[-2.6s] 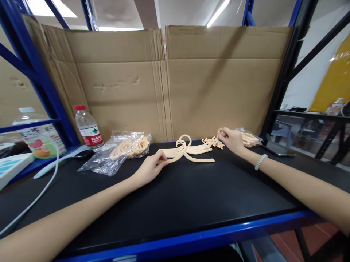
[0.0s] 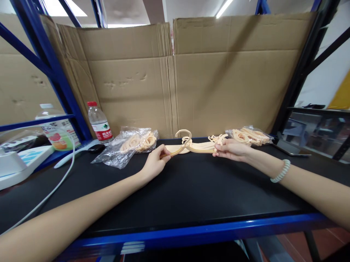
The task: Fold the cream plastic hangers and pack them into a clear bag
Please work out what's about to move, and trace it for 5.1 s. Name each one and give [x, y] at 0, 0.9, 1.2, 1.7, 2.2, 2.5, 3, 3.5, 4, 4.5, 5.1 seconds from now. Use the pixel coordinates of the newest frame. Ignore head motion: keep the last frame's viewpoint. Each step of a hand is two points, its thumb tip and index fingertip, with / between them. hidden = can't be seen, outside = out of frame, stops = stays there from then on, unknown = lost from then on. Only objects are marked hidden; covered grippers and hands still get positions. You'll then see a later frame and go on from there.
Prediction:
cream plastic hanger: [186, 146] [189, 153] [190, 160] stops
cream plastic hanger: hidden hidden hidden hidden [189, 144] [189, 145] [191, 144] [192, 142] [189, 129] [179, 134] [181, 136]
small cream hanger end piece: [220, 138] [231, 152] [233, 158] stops
left hand: [170, 157]/[167, 157] [172, 163]/[172, 163] [173, 166]/[173, 169] [177, 158]/[178, 153] [170, 150]/[171, 144] [162, 150]/[167, 144] [165, 152]/[169, 147] [166, 152]/[169, 144] [174, 151]/[174, 140] [171, 148]/[174, 146] [172, 149]/[176, 147]
right hand: [212, 149]/[215, 147] [231, 150]/[230, 149] [235, 158]/[235, 158] [204, 160]/[198, 149] [212, 143]/[207, 138] [220, 140]/[215, 139] [214, 148]/[212, 149] [214, 144]/[216, 144] [215, 139]/[220, 139] [224, 135]/[225, 135] [228, 141]/[223, 142]

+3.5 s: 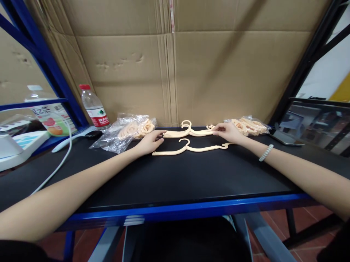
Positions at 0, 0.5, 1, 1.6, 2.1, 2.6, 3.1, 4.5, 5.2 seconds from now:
cream plastic hanger: [189, 130] [187, 116] [176, 121] [179, 123] [179, 122] [180, 123] [182, 126] [178, 128] [178, 129]
small cream hanger end piece: hidden hidden hidden hidden [225, 123] [213, 124] [210, 118] [225, 122] [225, 121]
left hand: [163, 139]/[167, 132] [171, 138]/[171, 127] [168, 135]/[172, 133] [170, 136]/[173, 134] [170, 136]/[174, 134] [170, 136]/[175, 135] [172, 138]/[179, 137] [168, 139]/[170, 142] [168, 139]/[171, 142]
right hand: [211, 133]/[213, 133] [213, 127]/[218, 127] [222, 123]/[223, 123] [225, 130]/[221, 131] [226, 121]/[223, 123] [222, 117]/[221, 117] [216, 130]/[213, 122] [212, 132]/[214, 131] [213, 130]/[216, 130]

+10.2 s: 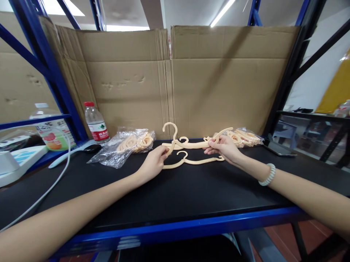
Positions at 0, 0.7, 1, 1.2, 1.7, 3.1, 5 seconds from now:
cream plastic hanger: [174, 141] [182, 147] [184, 161] stops
cream plastic hanger: hidden hidden [186, 144] [186, 144] [186, 144] [185, 142] [181, 130]
small cream hanger end piece: [221, 132] [223, 145] [226, 160] [225, 160] [224, 158] [220, 157] [220, 157]
left hand: [166, 155]/[169, 157] [170, 160]/[169, 160] [170, 168]/[169, 169] [170, 168]/[169, 170] [169, 165]/[171, 168] [170, 162]/[174, 161] [166, 146]/[165, 146]
right hand: [206, 143]/[212, 143] [226, 145]/[225, 143] [228, 159]/[227, 157] [227, 160]/[226, 158] [225, 159]/[227, 157] [207, 146]/[208, 148] [221, 144]/[221, 147]

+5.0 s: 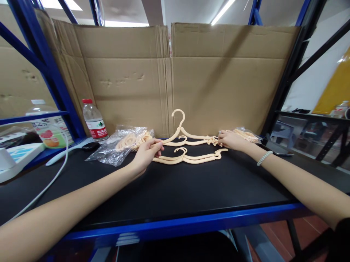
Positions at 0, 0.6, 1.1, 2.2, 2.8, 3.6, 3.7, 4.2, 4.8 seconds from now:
cream plastic hanger: [180, 129] [180, 129] [181, 132] [181, 134] [183, 136] [182, 134] [182, 133] [179, 130] [185, 155]
small cream hanger end piece: [218, 137] [215, 131] [206, 129] [217, 134] [216, 136] [217, 133] [218, 132] [226, 128] [221, 152]
left hand: [165, 144]/[165, 144] [164, 145]/[164, 145] [163, 147]/[162, 146] [162, 148]/[162, 146] [163, 148]/[163, 146] [162, 149]/[164, 146] [163, 149]/[164, 147] [161, 144]/[159, 146] [158, 160]/[157, 165]
right hand: [220, 143]/[220, 146] [222, 127]/[221, 127] [210, 138]/[212, 135] [209, 142]/[213, 143] [210, 144]/[213, 144] [208, 143]/[212, 142] [207, 142]/[213, 142] [220, 128]/[219, 128] [225, 154]/[222, 153]

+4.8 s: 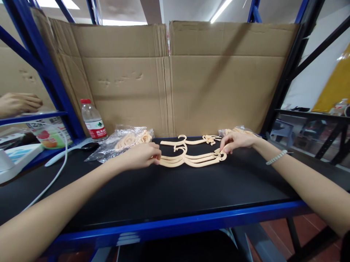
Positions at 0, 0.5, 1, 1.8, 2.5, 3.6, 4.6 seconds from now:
left hand: [157, 159]/[157, 164] [160, 161]/[158, 164] [169, 162]/[173, 156] [165, 158]/[176, 155] [175, 167]/[175, 154] [168, 145]/[171, 141] [170, 138]/[171, 139]
right hand: [225, 153]/[221, 152] [221, 155]/[222, 154] [210, 146]/[208, 144] [198, 160]/[193, 150] [198, 157]/[195, 150] [221, 136]/[219, 138] [229, 130]/[226, 131]

